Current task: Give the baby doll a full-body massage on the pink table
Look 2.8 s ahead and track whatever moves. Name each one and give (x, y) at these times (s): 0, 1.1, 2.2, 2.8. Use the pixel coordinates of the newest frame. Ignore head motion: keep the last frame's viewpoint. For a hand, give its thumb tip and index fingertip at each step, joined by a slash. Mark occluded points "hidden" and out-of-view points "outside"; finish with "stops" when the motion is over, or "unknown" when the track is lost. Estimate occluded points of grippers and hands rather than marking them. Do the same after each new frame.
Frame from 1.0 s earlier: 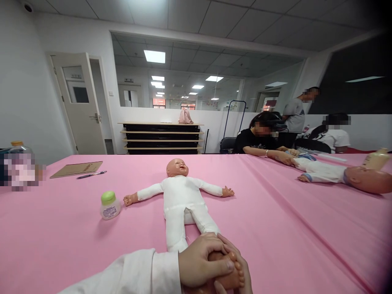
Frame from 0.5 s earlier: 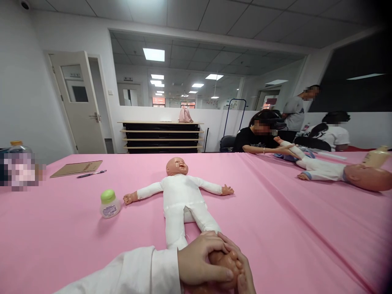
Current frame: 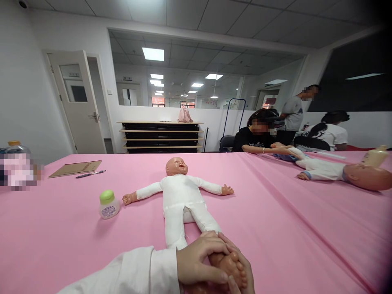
left hand: (237, 283)/(239, 267) (237, 274)/(238, 264) (238, 279)/(234, 266) (236, 278)/(235, 268)

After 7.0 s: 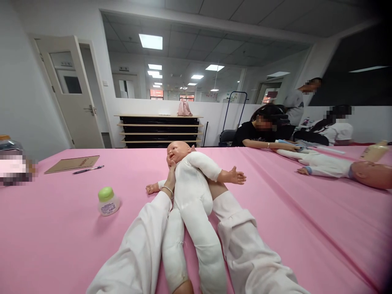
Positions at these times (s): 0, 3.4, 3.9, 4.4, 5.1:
baby doll in white bodysuit: hidden (189, 192) (181, 196) stops

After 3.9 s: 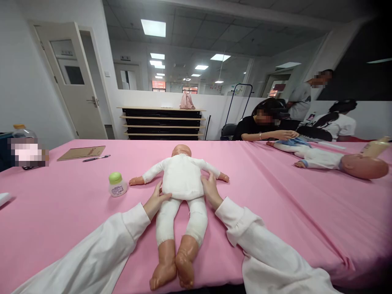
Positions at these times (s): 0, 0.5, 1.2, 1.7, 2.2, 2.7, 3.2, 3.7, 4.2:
left hand: (172, 191)/(166, 176) (174, 196)/(166, 178) (179, 167)/(175, 159) (181, 168)/(179, 161) (182, 168)/(177, 161) (182, 168)/(176, 160) (171, 165)/(169, 158) (130, 181)/(121, 167) (127, 185)/(114, 168)
right hand: (202, 175)/(206, 167) (190, 178)/(190, 169) (181, 166)/(182, 158) (170, 143)/(184, 141) (179, 144)/(184, 144) (185, 145)/(186, 140) (191, 145)/(192, 140) (202, 169)/(199, 165) (187, 176)/(173, 180)

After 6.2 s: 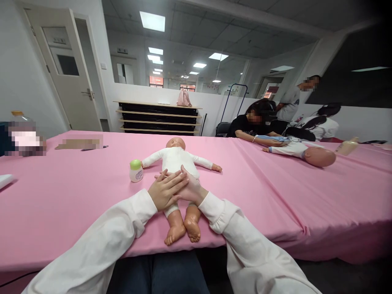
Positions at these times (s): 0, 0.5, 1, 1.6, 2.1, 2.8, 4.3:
left hand: (180, 195)/(188, 180) (181, 197)/(188, 181) (181, 197)/(187, 180) (181, 198)/(188, 182) (176, 178)/(182, 176) (184, 172)/(195, 171) (184, 174)/(187, 176)
right hand: (180, 164)/(159, 174) (184, 164)/(160, 172) (187, 164)/(168, 168) (191, 161)/(168, 164) (188, 151)/(182, 156) (174, 156)/(169, 155) (176, 157)/(173, 158)

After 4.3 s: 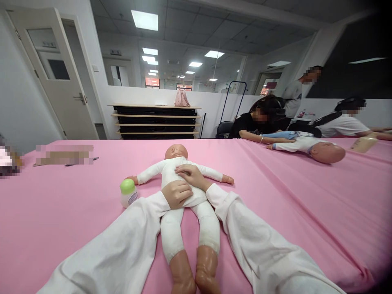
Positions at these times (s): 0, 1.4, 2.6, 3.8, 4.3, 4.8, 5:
left hand: (189, 194)/(192, 196) (181, 183)/(187, 178) (188, 195)/(192, 192) (190, 196)/(198, 193) stops
right hand: (178, 172)/(174, 172) (185, 164)/(182, 160) (179, 172)/(171, 167) stops

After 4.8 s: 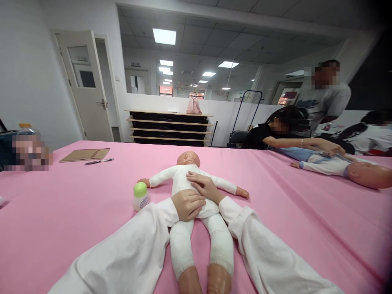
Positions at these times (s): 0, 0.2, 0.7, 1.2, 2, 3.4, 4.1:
left hand: (201, 207)/(207, 204) (202, 205)/(209, 202) (200, 208)/(206, 206) (201, 203)/(208, 199) (200, 208)/(205, 207) (183, 179)/(187, 173) (172, 176)/(172, 169)
right hand: (192, 183)/(186, 178) (191, 183)/(183, 177) (191, 182)/(184, 178) (193, 176)/(188, 169) (190, 181)/(186, 179) (197, 180)/(194, 170) (201, 180)/(201, 172)

